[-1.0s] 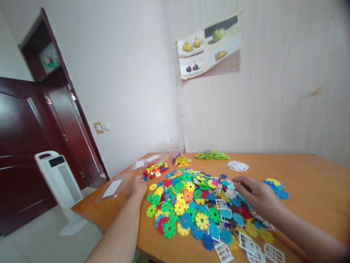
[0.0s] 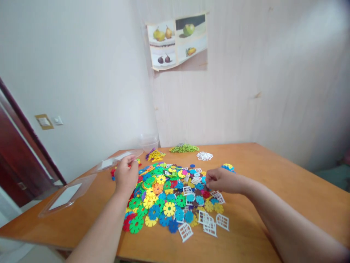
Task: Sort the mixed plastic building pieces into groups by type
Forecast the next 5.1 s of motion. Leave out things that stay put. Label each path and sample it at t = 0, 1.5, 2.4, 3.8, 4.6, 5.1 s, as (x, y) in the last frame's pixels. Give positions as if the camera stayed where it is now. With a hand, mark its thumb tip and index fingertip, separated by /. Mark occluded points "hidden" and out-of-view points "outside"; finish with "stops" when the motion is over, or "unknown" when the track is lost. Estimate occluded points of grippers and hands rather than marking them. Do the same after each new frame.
small red building brick: hidden (150, 160) (114, 175) hidden hidden hidden
small yellow building piece: hidden hidden hidden (158, 180) (158, 171) (116, 171)
left hand: (135, 160)/(135, 157) (152, 162)/(152, 159) (116, 175)/(115, 174) (164, 180)/(165, 180) (157, 173)/(156, 174) (118, 167)/(115, 170)
right hand: (211, 188)/(210, 188) (193, 173)/(192, 167) (196, 172)/(194, 169) (197, 172)/(194, 172) stops

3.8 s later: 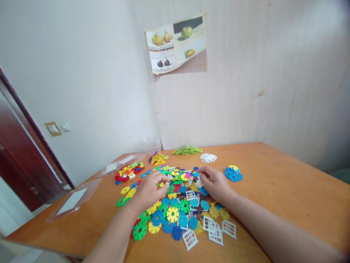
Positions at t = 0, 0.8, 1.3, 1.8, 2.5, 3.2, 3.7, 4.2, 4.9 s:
small yellow building piece: (161, 184) (161, 174) (120, 175) hidden hidden hidden hidden hidden hidden
light blue flower disc: hidden hidden hidden hidden hidden (209, 184) (207, 180) (218, 167) (231, 170)
left hand: (167, 184)/(168, 184) (160, 177)/(159, 178) (122, 171)/(119, 174) (122, 175)/(119, 175) (126, 164)/(126, 163) (158, 161)/(157, 161) (163, 164)/(163, 164) stops
right hand: (201, 175)/(198, 175) (201, 176)/(198, 176) (200, 176)/(198, 177) (201, 175)/(199, 176) (204, 171)/(202, 172) (210, 178)/(213, 179) (210, 179)/(211, 180) (221, 165)/(220, 168) (234, 165)/(234, 168)

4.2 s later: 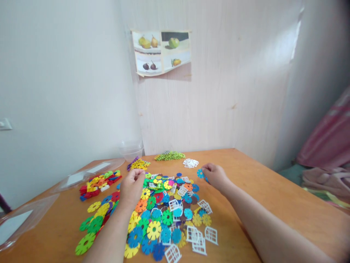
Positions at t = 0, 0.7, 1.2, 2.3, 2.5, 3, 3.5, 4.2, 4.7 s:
light blue flower disc: (201, 173) (211, 176) stops
left hand: (146, 173)/(145, 174) (143, 172)/(143, 173) (148, 175)/(148, 176) (150, 176)/(150, 179) (151, 176)/(151, 179) (151, 177)/(152, 180) (151, 177)/(152, 181) stops
right hand: (203, 170)/(202, 173) (214, 171)/(214, 173) (204, 215)/(194, 193) (182, 240)/(172, 196) (187, 260)/(174, 206) (177, 199)/(175, 194) (181, 226)/(170, 208) (175, 202)/(174, 203) (178, 187)/(174, 185)

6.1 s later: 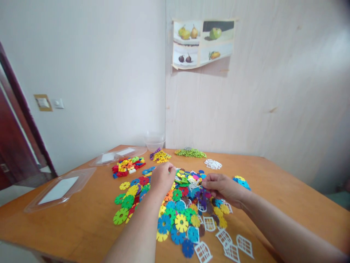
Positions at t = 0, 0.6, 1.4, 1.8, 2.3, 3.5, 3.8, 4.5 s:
purple lattice piece: (203, 192) (181, 160) (169, 157) stops
left hand: (174, 168)/(173, 172) (175, 174)/(175, 177) (177, 175)/(175, 178) (177, 174)/(175, 178) (176, 174)/(175, 177) (179, 180)/(183, 181) (180, 182)/(183, 184) (198, 179)/(199, 182)
right hand: (202, 184)/(206, 188) (187, 161)/(189, 162) (170, 157)/(172, 157) (168, 161)/(169, 161) (175, 159)/(176, 160) (213, 182)/(207, 181) (213, 184)/(208, 184) (204, 188)/(198, 181)

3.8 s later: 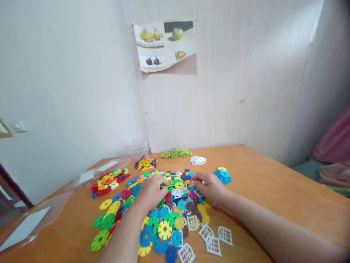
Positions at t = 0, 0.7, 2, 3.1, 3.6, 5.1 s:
lime green flower disc: hidden (181, 184) hidden (218, 180) stops
orange flower disc: hidden hidden (201, 184) (185, 182) (204, 171) hidden
green flower disc: hidden hidden hidden hidden (175, 182) (166, 181)
left hand: (164, 187)/(168, 188) (178, 182)/(180, 184) (161, 176)/(162, 179) (164, 186)/(169, 185) (164, 190)/(170, 187) (162, 179)/(166, 177)
right hand: (196, 182)/(192, 183) (186, 189)/(181, 183) (205, 180)/(205, 181) (188, 182)/(185, 185) (210, 168)/(207, 168) (212, 174)/(210, 173)

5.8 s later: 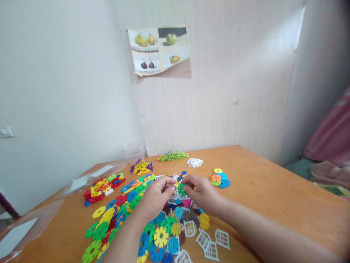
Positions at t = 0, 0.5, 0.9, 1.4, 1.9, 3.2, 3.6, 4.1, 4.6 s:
green flower disc: (181, 189) (216, 175) stops
red flower disc: (164, 201) (164, 201) (164, 201) (163, 202) (162, 194) (213, 177) stops
blue flower disc: hidden hidden hidden hidden hidden (165, 199) (164, 198) (168, 187) (184, 192)
left hand: (176, 187)/(176, 184) (160, 182)/(160, 182) (164, 202)/(166, 195) (162, 203)/(166, 196) (161, 190)/(163, 184) (166, 190)/(166, 188) (164, 205)/(168, 195) (166, 188)/(167, 186) (176, 189)/(174, 181)
right hand: (186, 187)/(182, 186) (219, 171)/(218, 173) (218, 172)/(218, 173) (199, 179)/(200, 182) (193, 184)/(193, 187) (212, 180)/(215, 179) (208, 180)/(209, 175) (192, 184)/(188, 177) (183, 198)/(181, 186)

